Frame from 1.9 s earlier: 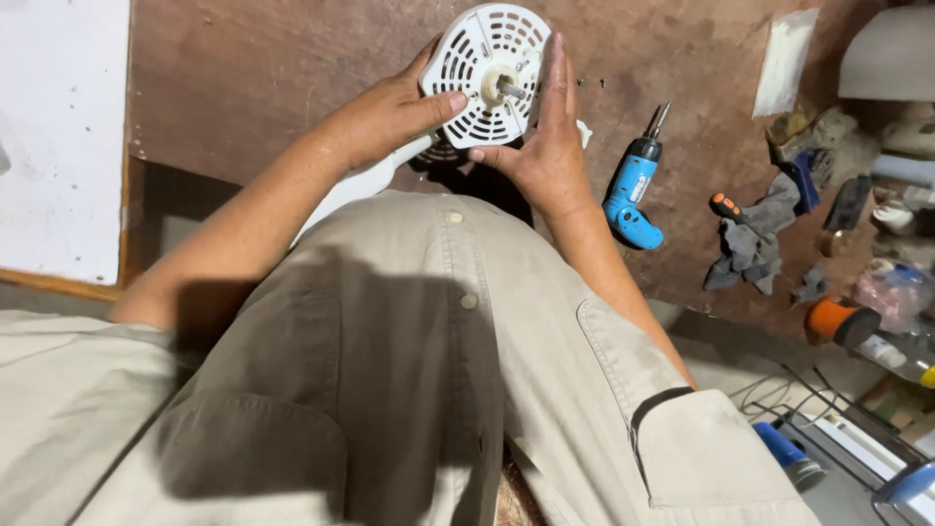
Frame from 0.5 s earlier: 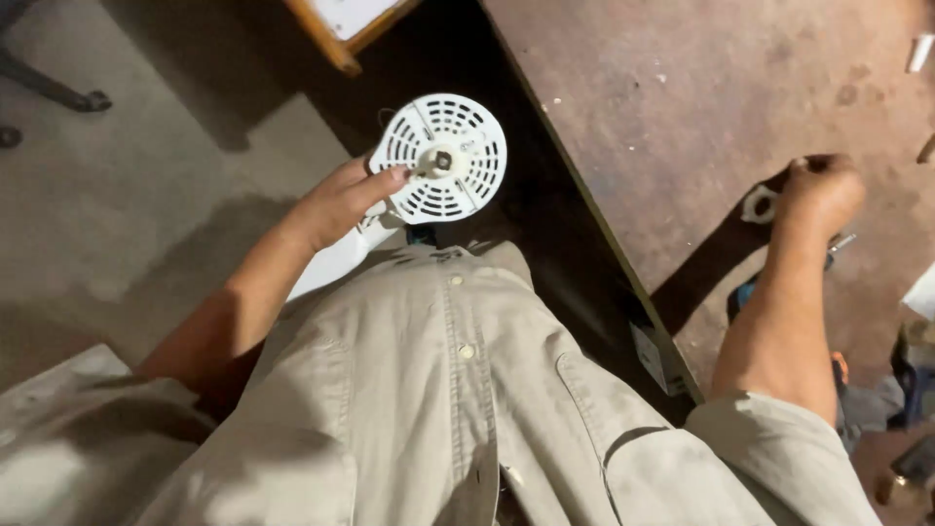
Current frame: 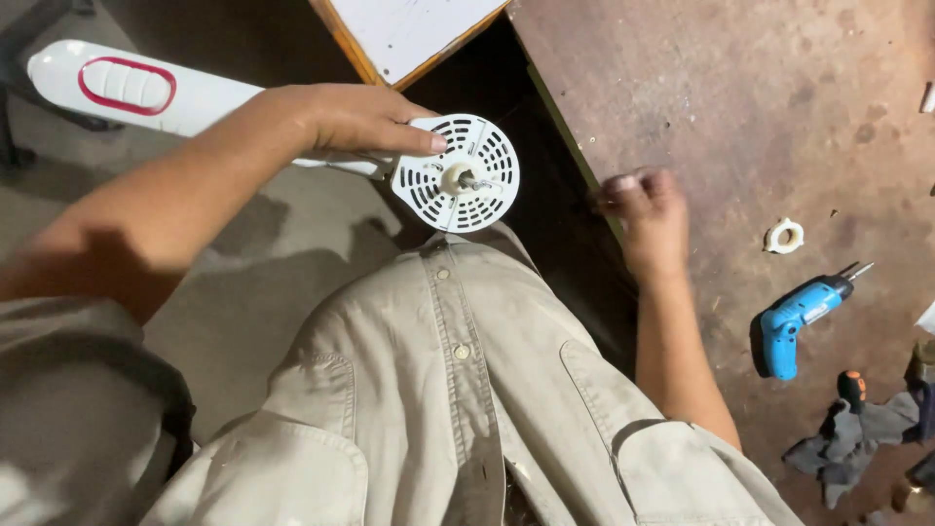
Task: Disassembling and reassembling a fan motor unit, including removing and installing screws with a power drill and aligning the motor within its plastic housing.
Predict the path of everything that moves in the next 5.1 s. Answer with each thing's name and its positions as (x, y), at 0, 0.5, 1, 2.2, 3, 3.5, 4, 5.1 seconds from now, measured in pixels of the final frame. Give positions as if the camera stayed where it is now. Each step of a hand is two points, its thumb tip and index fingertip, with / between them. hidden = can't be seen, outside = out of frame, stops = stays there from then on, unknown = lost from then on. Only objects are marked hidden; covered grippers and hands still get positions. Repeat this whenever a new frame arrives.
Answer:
white fan motor unit with stand arm: (431, 172) (475, 83) (488, 63) (486, 83) (489, 70) (488, 73) (492, 74) (491, 87)
left hand: (444, 146)/(447, 161) (497, 48)/(498, 61) (501, 25)/(501, 31) (459, 114)/(498, 21) (458, 111)/(499, 21) (462, 109)/(502, 27) (465, 110)/(512, 22) (452, 67)/(466, 53)
right hand: (626, 178)/(627, 186) (549, 116)/(538, 125) (569, 101)/(554, 110) (557, 98)/(543, 104) (581, 102)/(569, 121) (542, 49)/(548, 45) (523, 58)/(522, 50) (563, 131)/(565, 125)

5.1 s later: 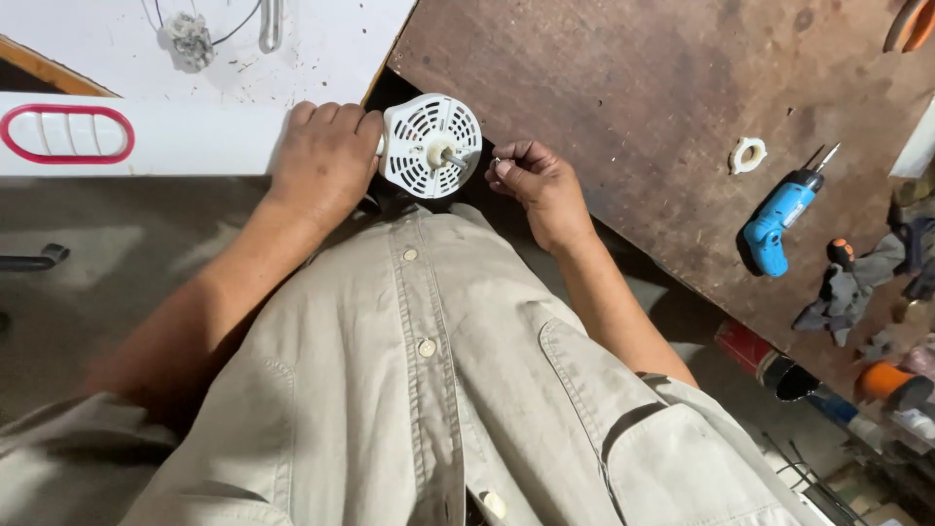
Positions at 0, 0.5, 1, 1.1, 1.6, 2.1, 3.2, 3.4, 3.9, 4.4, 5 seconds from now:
small metal screw: (495, 159) hidden hidden hidden hidden (428, 148) hidden hidden hidden hidden (418, 154)
left hand: (363, 144)/(370, 124) (367, 156)/(367, 128) (362, 137)/(372, 135) (362, 137)/(372, 138) (363, 134)/(372, 134) (362, 134)/(370, 135) (362, 138)/(370, 139) (364, 138)/(371, 138) (384, 144)/(370, 137) (367, 145)/(365, 141) (373, 154)/(363, 139)
right hand: (500, 164)/(499, 155) (432, 154)/(423, 148) (433, 156)/(423, 123) (434, 160)/(424, 123) (434, 158)/(441, 148) (437, 152)/(433, 146) (435, 153)/(449, 153) (432, 156)/(446, 156) (428, 160)/(429, 155) stops

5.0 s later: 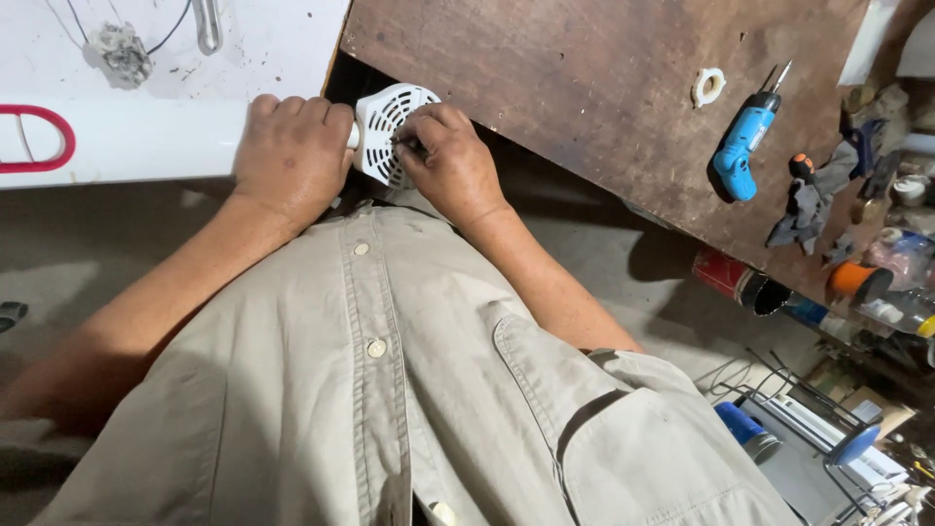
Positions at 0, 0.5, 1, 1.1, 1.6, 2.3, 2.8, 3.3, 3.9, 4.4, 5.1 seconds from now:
white fan motor unit with stand arm: (377, 136) (375, 137) (377, 136) (377, 138) (376, 138) (377, 137) (381, 135) (350, 131) (363, 144) (373, 135) (383, 139)
blue cordless drill: (744, 140) (744, 140) (744, 140) (744, 140) (744, 140) (744, 140) (744, 140) (739, 142) (745, 145) (511, 150) (496, 150)
left hand: (347, 147)/(334, 134) (348, 150)/(335, 135) (349, 148)/(335, 134) (347, 145)/(336, 135) (349, 149)/(336, 136) (346, 145)/(337, 136) (345, 141)/(337, 134) (309, 155)/(291, 149) (326, 164)/(319, 142) (336, 152)/(324, 133) (340, 141)/(331, 132)
right hand: (402, 149)/(401, 140) (398, 143)/(408, 143) (403, 154)/(404, 149) (402, 155)/(405, 151) (397, 150)/(400, 138) (396, 148)/(403, 137) (450, 139)/(461, 110) (707, 165)/(751, 150) (703, 178)/(725, 186) (551, 209)/(559, 182) (534, 203)/(544, 173)

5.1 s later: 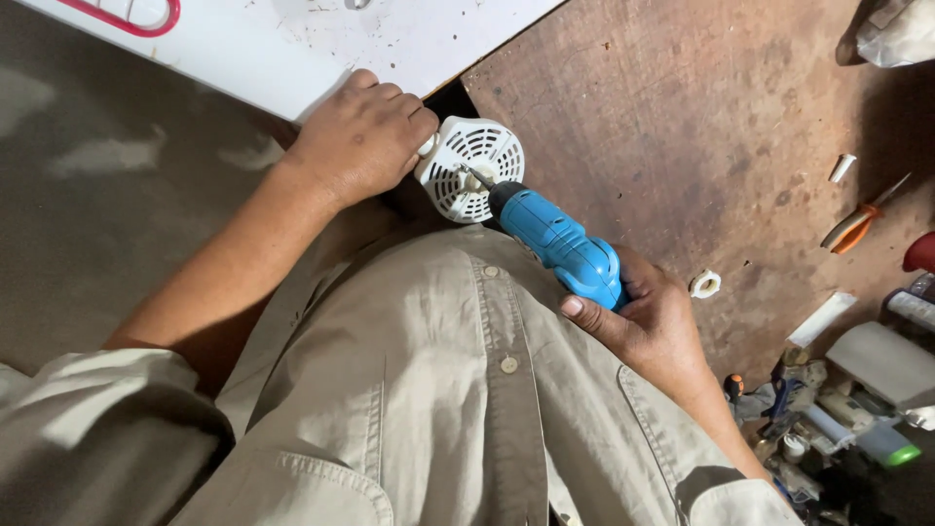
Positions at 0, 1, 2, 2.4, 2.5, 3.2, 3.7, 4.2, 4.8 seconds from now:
blue cordless drill: (554, 238) (546, 233) (541, 228) (540, 225) (539, 226) (538, 221) (537, 222) (535, 218) (530, 216)
right hand: (563, 302)/(580, 281) (558, 286)/(576, 258) (552, 277)/(584, 236) (550, 273)/(578, 239) (549, 270)/(580, 233) (546, 267)/(576, 236) (543, 269)/(573, 232) stops

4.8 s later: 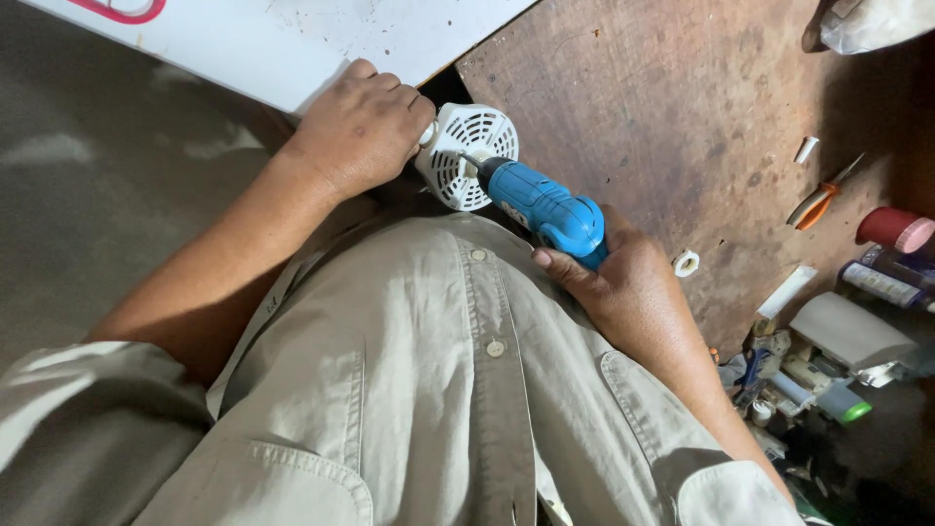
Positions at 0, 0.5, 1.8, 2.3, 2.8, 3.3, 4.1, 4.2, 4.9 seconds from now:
white fan motor unit with stand arm: (446, 150) (444, 152) (433, 194) (542, 234) (678, 161) (703, 99) (678, 125) (673, 119) (696, 152)
blue cordless drill: (541, 206) (537, 206) (641, 384) (681, 345) (685, 345) (691, 348) (682, 347) (687, 351) (698, 353)
left hand: (408, 123)/(404, 125) (403, 120)/(405, 126) (383, 169)/(377, 158) (493, 237)/(491, 216) (615, 169)/(619, 151) (646, 99)/(660, 79) (628, 114)/(655, 109) (615, 116)/(652, 99) (665, 238)/(686, 220)
right hand: (539, 253)/(565, 226) (538, 250)/(560, 225) (609, 362)/(608, 383) (635, 325)/(655, 341) (630, 331)/(656, 334) (633, 343)/(663, 344) (620, 345)/(649, 337) (626, 350)/(653, 339) (652, 391)/(663, 382)

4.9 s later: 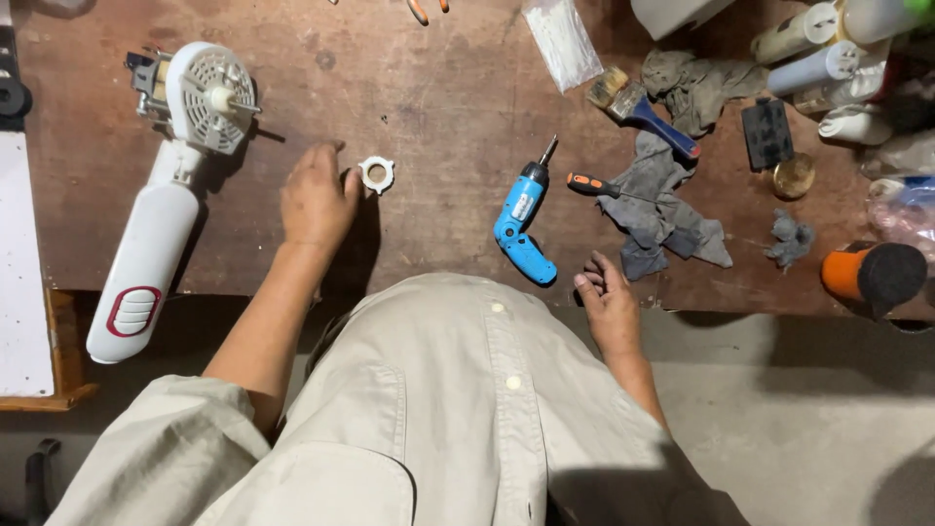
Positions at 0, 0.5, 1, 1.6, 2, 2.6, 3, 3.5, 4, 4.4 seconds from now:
white plastic ring nut: (375, 175) (375, 175) (375, 175) (375, 175) (375, 175) (375, 175) (375, 175) (375, 175) (375, 175) (388, 128)
small metal screw: (384, 120) (411, 131) (444, 144) (557, 397) outside outside outside hidden hidden hidden
left hand: (358, 175)/(339, 150) (388, 126)/(390, 121) (445, 158)/(442, 145) (546, 380)/(543, 375) outside outside outside outside (424, 271)/(416, 268) (400, 151)/(388, 132)
right hand: (580, 279)/(596, 255) (567, 295)/(582, 276) (530, 291)/(546, 266) (551, 390)/(559, 384) outside outside outside outside (595, 427)/(593, 419) (563, 340)/(563, 335)

